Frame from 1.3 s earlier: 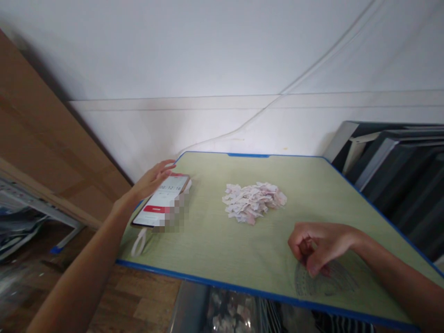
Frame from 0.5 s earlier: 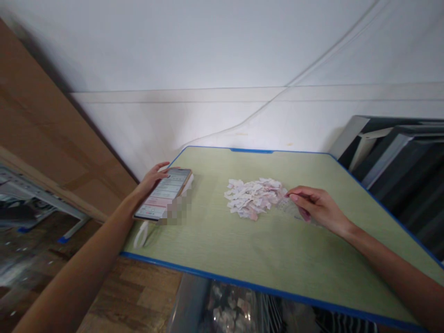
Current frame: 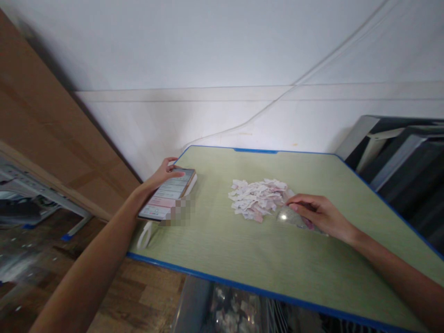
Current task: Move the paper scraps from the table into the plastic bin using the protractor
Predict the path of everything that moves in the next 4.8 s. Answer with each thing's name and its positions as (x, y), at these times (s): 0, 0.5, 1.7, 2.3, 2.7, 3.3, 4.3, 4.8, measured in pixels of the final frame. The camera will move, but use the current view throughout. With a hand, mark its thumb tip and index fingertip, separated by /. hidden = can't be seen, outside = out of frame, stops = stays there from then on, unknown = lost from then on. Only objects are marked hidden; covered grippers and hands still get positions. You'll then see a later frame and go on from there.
clear plastic protractor: (298, 217) (297, 219) (296, 220) (297, 220) (297, 220) (295, 216) (292, 209) (291, 210)
left hand: (186, 175)/(178, 160) (183, 169)/(177, 161) (171, 185)/(177, 161) (172, 192)/(177, 159) (174, 189)/(176, 160) (168, 165)/(177, 164) (175, 170)/(175, 163) (167, 202)/(164, 164)

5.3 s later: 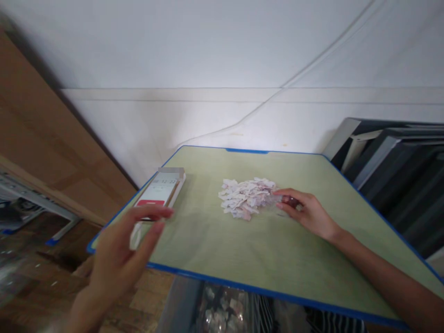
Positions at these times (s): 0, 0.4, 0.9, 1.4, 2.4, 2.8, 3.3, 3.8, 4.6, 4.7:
clear plastic protractor: (279, 206) (275, 207) (277, 215) (251, 249) (280, 203) (284, 204) (278, 211) (276, 219) (252, 259) (251, 261)
left hand: (161, 217)/(166, 209) (205, 224)/(190, 235) (200, 222)/(188, 233) (201, 223)/(190, 233) stops
right hand: (273, 202)/(269, 197) (271, 205)/(264, 203) (273, 212)/(279, 212) (248, 243)/(254, 238) (277, 196)/(274, 194) (278, 200)/(278, 197) (275, 204)/(273, 202) (272, 212)/(270, 211) (251, 248)/(247, 249) (250, 252)/(245, 253)

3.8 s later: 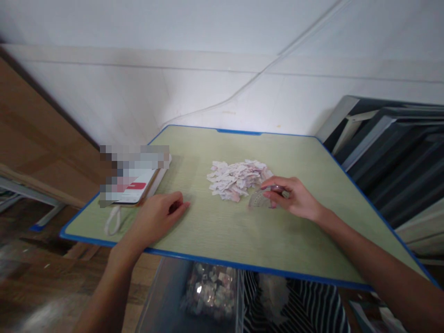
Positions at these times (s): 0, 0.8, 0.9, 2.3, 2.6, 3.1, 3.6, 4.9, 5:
clear plastic protractor: (265, 201) (239, 239) (238, 240) (255, 201) (254, 203) (255, 203) (265, 201) (258, 211) (256, 215)
pink paper scrap: hidden (235, 198) (235, 198) (235, 200) (238, 208) (236, 214) (245, 212) (236, 219) (236, 219)
right hand: (261, 194)/(260, 192) (239, 229)/(235, 229) (238, 233)/(233, 234) (256, 195)/(249, 194) (254, 197)/(249, 195) (253, 197)/(249, 197) (262, 196)/(255, 194) (256, 205)/(253, 206) (254, 208)/(251, 208)

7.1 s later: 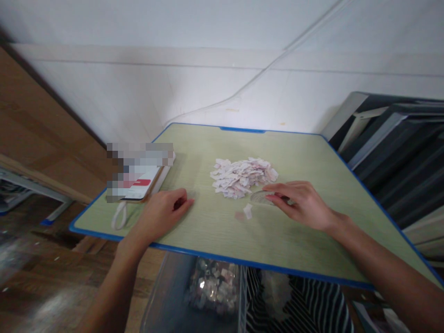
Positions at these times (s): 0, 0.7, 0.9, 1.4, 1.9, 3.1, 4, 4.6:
clear plastic protractor: (266, 198) (285, 200) (279, 201) (298, 214) (293, 210) (279, 206) (230, 219) (215, 243)
white paper scrap: (248, 209) (248, 209) (260, 205) (276, 219) (281, 225) hidden hidden hidden
white paper scrap: (249, 215) (249, 215) (262, 214) (290, 240) (290, 240) hidden hidden hidden
right hand: (267, 194)/(259, 195) (277, 194)/(272, 196) (277, 194)/(269, 196) (291, 208)/(287, 213) (286, 204)/(281, 206) (269, 196)/(281, 197) (228, 211)/(238, 210) (204, 240)/(215, 234)

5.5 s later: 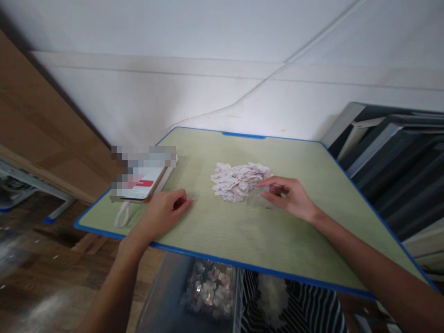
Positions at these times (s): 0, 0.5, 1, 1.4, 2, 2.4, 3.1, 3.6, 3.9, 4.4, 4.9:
clear plastic protractor: (264, 199) (257, 195) (256, 198) (256, 199) (264, 201) (275, 207) (284, 249) (287, 249) (267, 203) (244, 218) (243, 231)
small white paper scrap: hidden (239, 202) (239, 203) (239, 203) (249, 210) (261, 224) (286, 275) hidden hidden hidden hidden
left hand: (192, 200)/(181, 209) (191, 201)/(181, 210) (191, 201)/(181, 210) (212, 159)/(205, 168) (209, 163)/(204, 172) (209, 162)/(206, 167) stops
right hand: (259, 193)/(256, 189) (261, 189)/(255, 184) (258, 194)/(251, 191) (257, 194)/(250, 191) (263, 196)/(257, 194) (268, 204)/(263, 204) (275, 245)/(272, 242) (279, 248)/(274, 246) (262, 198)/(260, 191) (245, 214)/(245, 207) (240, 224)/(245, 220)

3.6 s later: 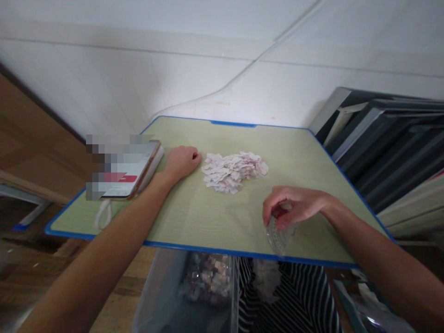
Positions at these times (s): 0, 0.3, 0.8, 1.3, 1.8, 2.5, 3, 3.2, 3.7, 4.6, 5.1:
clear plastic protractor: (280, 234) (260, 192) (237, 207) (237, 221) (234, 218) (229, 239) (265, 177) (260, 182) (258, 182) (261, 192) (266, 200)
right hand: (273, 234)/(268, 232) (254, 187)/(253, 180) (238, 204)/(237, 197) (234, 214)/(239, 210) (231, 213)/(235, 207) (223, 239)/(227, 232) (260, 170)/(257, 169) (255, 175)/(253, 175) (257, 175)/(252, 174) (257, 186)/(253, 185) (259, 194)/(256, 195)

